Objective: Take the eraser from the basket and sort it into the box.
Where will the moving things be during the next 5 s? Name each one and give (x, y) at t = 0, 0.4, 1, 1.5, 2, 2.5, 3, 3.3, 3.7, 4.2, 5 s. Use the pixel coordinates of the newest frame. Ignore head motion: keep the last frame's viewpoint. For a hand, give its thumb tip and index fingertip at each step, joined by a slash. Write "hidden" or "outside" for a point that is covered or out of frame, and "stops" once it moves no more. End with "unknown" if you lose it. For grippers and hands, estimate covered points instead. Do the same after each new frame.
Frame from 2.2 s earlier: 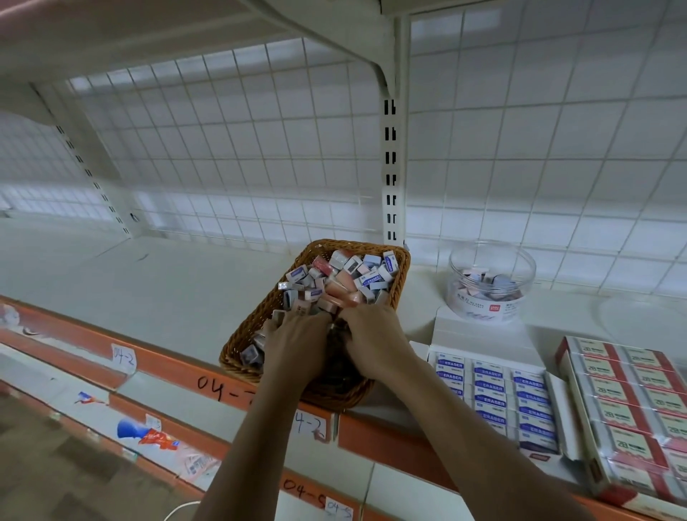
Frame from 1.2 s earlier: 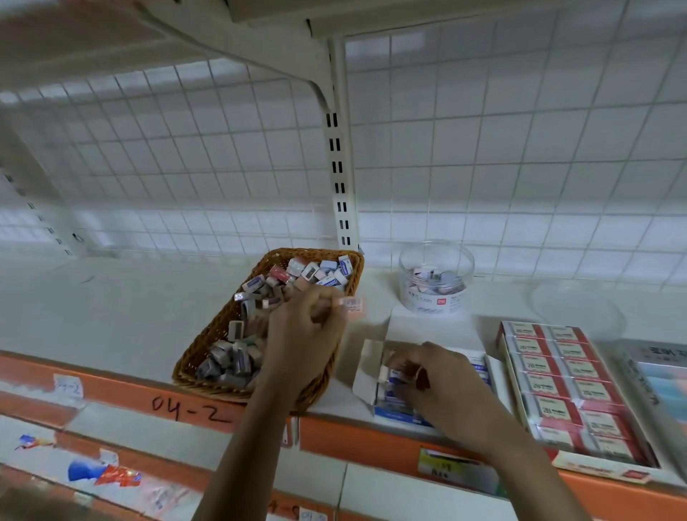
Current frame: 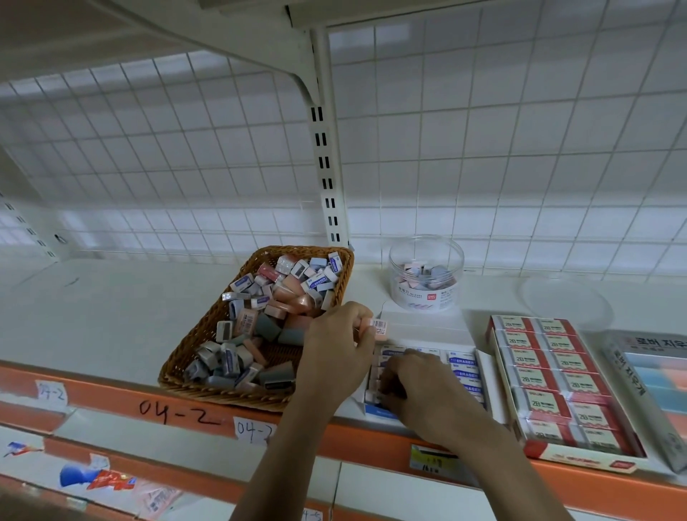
pink eraser with barcode label: (375, 328) (376, 330) (376, 330) (388, 321) (518, 328) (663, 367) outside hidden hidden hidden hidden
left hand: (370, 320)/(371, 310) (372, 322)/(371, 313) (373, 325)/(373, 316) (383, 322)/(387, 303) (494, 307)/(505, 347) (643, 337)/(628, 376) (643, 401)/outside (621, 395)/(676, 389) (622, 399)/(670, 401) (635, 399)/(678, 398) (357, 330)/(369, 325)
right hand: (378, 387)/(379, 378) (381, 380)/(377, 383) (382, 383)/(369, 384) (401, 349)/(404, 348) (530, 338)/(534, 309) (658, 381)/(655, 349) outside outside outside/(680, 435) (683, 425)/(686, 419) (369, 343)/(363, 325)

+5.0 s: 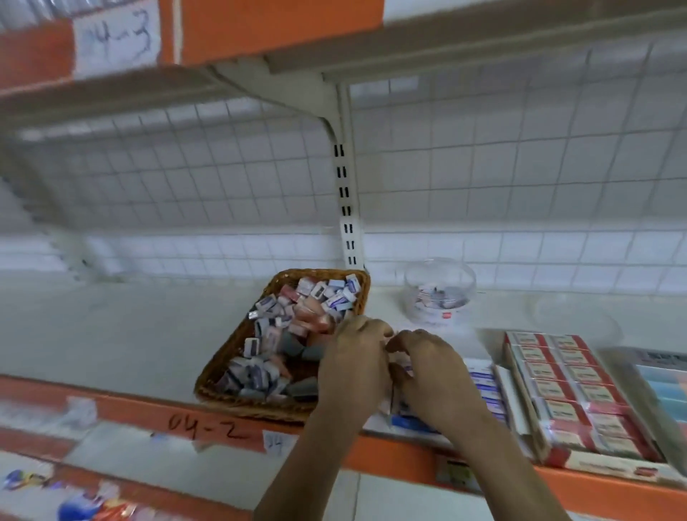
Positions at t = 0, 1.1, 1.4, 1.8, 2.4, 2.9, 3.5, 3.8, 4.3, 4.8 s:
red and white eraser: (289, 292) (303, 287) (307, 286) (316, 285) (315, 275) (329, 276) (395, 277) (437, 278) (583, 314) (612, 385)
left hand: (379, 343)/(390, 340) (315, 289)/(310, 284) (308, 288)/(300, 276) (305, 276)/(304, 291) (294, 265)/(303, 282) (316, 264)/(324, 268) (395, 285)/(400, 264) (436, 287)/(438, 266) (567, 322)/(587, 300) (561, 356)/(582, 350)
right hand: (391, 355)/(384, 339) (325, 303)/(328, 287) (318, 302)/(320, 284) (318, 306)/(322, 283) (327, 298)/(327, 284) (340, 296)/(338, 270) (449, 281)/(446, 268) (471, 295)/(465, 263) (586, 327)/(576, 295) (609, 399)/(607, 377)

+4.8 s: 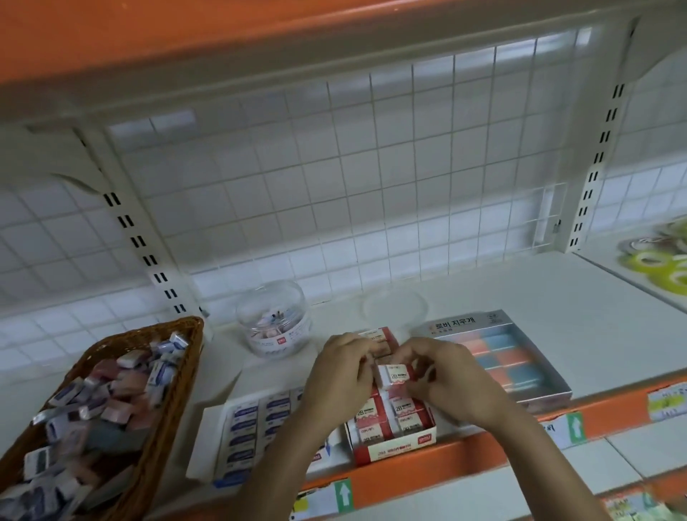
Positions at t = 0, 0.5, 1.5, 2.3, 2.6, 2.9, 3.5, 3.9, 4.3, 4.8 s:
red and white eraser: (394, 374) (397, 401) hidden hidden hidden hidden hidden hidden hidden hidden
red and white eraser: hidden hidden hidden hidden (135, 349) (152, 330) (232, 339) (272, 368) (259, 364) (251, 359)
blue and white eraser: hidden hidden hidden hidden hidden (172, 345) (256, 355) (284, 406) (263, 403) hidden
left hand: (368, 355)/(386, 342) (389, 416)/(383, 356) (220, 362)/(231, 340) (129, 359)/(134, 356) (133, 350)/(126, 340) (142, 339)/(145, 317) (220, 346)/(232, 324) (271, 378)/(273, 352) (258, 372)/(259, 354) (251, 369)/(249, 348)
right hand: (398, 385)/(389, 368) (402, 405)/(397, 392) (224, 389)/(211, 366) (148, 369)/(146, 351) (161, 360)/(149, 346) (175, 339)/(156, 341) (257, 359)/(256, 360) (288, 410)/(279, 400) (264, 396)/(263, 388) (248, 395)/(243, 388)

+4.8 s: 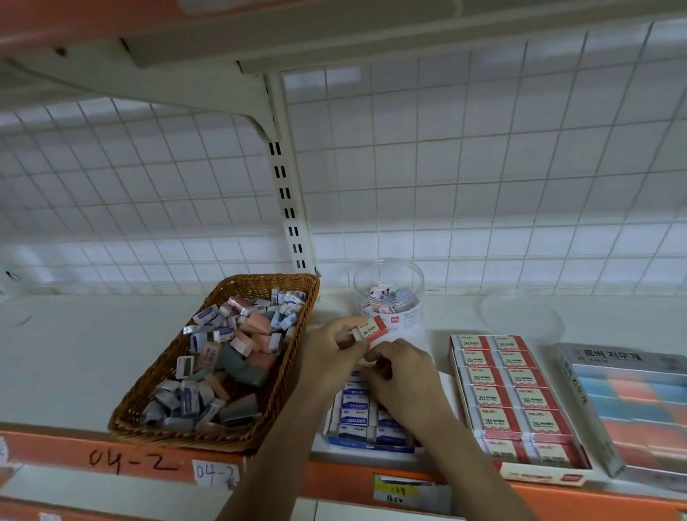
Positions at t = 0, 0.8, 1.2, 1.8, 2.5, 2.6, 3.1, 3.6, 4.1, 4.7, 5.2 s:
red and white eraser: (369, 330) (543, 404) (563, 445) hidden hidden hidden hidden hidden hidden hidden hidden
red and white eraser: hidden hidden hidden hidden hidden hidden hidden (289, 277) (353, 295) (479, 316) (510, 416)
left hand: (369, 340)/(369, 319) (488, 368)/(517, 357) (540, 403)/(536, 365) (520, 377)/(526, 357) (324, 308)/(331, 292) (299, 307)/(304, 293) (238, 311)/(251, 292) (282, 271)/(291, 283) (347, 287)/(352, 283) (469, 314)/(472, 317) (487, 339)/(495, 339)
right hand: (367, 364)/(361, 356) (548, 418)/(542, 398) (566, 454)/(564, 439) (536, 409)/(523, 403) (322, 339)/(317, 314) (304, 331)/(302, 316) (292, 316)/(283, 307) (335, 276)/(330, 267) (408, 295)/(394, 270) (479, 313)/(479, 299) (516, 432)/(490, 401)

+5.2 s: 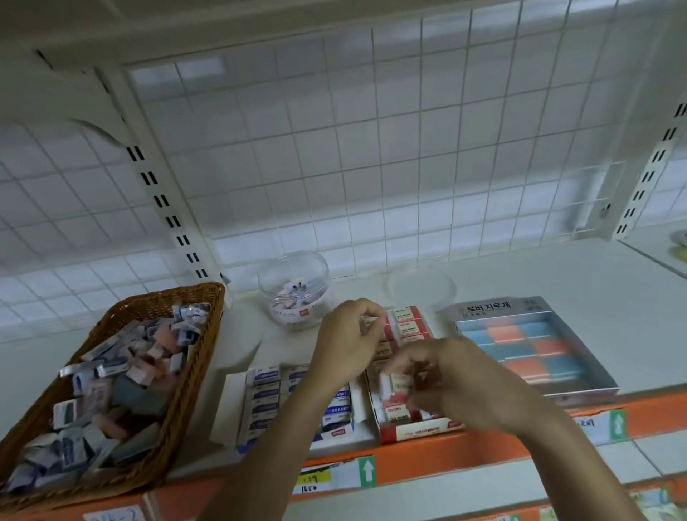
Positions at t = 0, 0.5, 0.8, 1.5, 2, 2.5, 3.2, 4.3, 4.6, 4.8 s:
pink eraser with barcode label: hidden hidden hidden hidden hidden hidden (199, 315) (271, 325) (294, 328) (329, 324)
blue and white eraser: hidden hidden hidden hidden hidden hidden (219, 304) (297, 367) hidden hidden
left hand: (382, 316)/(389, 314) (383, 336)/(392, 326) (386, 338)/(394, 327) (245, 322)/(254, 305) (167, 341)/(173, 336) (162, 320)/(165, 300) (208, 317)/(213, 306) (279, 331)/(270, 310) (288, 315)/(293, 320) (317, 313)/(324, 310)
right hand: (403, 397)/(378, 374) (387, 412)/(370, 407) (390, 403)/(368, 408) (251, 347)/(241, 336) (191, 332)/(185, 316) (191, 322)/(179, 315) (224, 302)/(197, 292) (294, 359)/(283, 350) (306, 348)/(305, 331) (339, 328)/(333, 310)

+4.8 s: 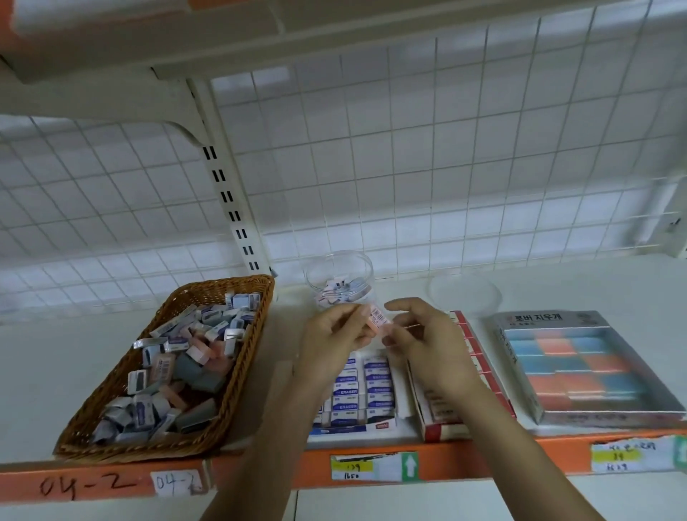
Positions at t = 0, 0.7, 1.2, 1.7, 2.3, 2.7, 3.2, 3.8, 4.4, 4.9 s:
pink eraser with barcode label: (378, 320) (524, 328) (529, 342) (518, 334) hidden hidden hidden hidden hidden hidden
pink eraser: hidden hidden hidden hidden hidden hidden hidden hidden (230, 321) (295, 290)
small patterned eraser: hidden hidden hidden hidden hidden hidden hidden (231, 330) (273, 304) hidden
left hand: (367, 309)/(374, 307) (507, 332)/(524, 314) (468, 323)/(463, 304) (463, 318)/(459, 302) (303, 320)/(313, 303) (214, 341)/(211, 332) (201, 339)/(200, 331) (227, 351)/(223, 338) (244, 325)/(228, 296) (305, 305)/(290, 269)
right hand: (388, 325)/(383, 307) (522, 336)/(523, 321) (531, 337)/(531, 336) (513, 324)/(505, 319) (315, 328)/(306, 318) (218, 341)/(218, 338) (221, 335)/(226, 335) (228, 330)/(220, 314) (270, 311)/(261, 289) (349, 278)/(353, 255)

